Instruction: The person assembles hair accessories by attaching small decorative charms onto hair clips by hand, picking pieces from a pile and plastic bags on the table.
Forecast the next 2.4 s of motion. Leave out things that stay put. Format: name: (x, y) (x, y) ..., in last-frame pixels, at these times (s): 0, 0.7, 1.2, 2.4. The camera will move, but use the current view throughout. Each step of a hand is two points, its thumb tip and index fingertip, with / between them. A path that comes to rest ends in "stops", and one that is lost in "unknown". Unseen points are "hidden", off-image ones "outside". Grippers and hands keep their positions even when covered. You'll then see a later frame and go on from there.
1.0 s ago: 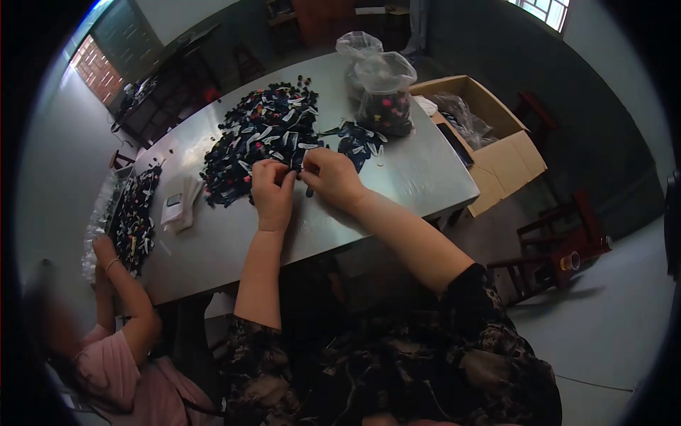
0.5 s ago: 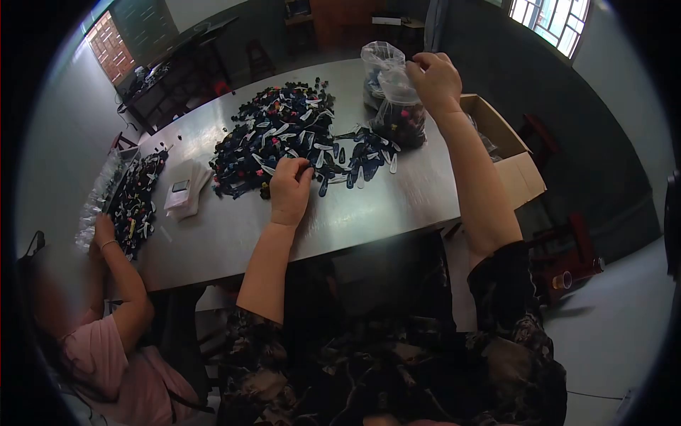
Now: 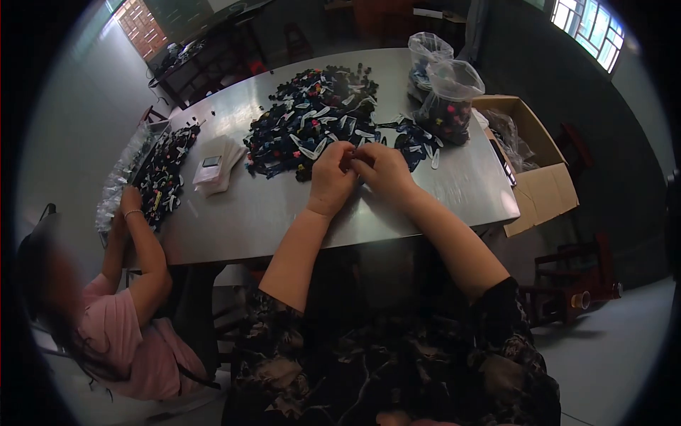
small dark hair charm: hidden (377, 147) (450, 80) hidden
left hand: (354, 163)/(353, 148) (154, 291)/(132, 215) (136, 350)/(104, 277) (114, 392)/(61, 309)
right hand: (355, 162)/(356, 156) (376, 150)/(376, 143) (441, 79)/(444, 71) (380, 136)/(382, 129)

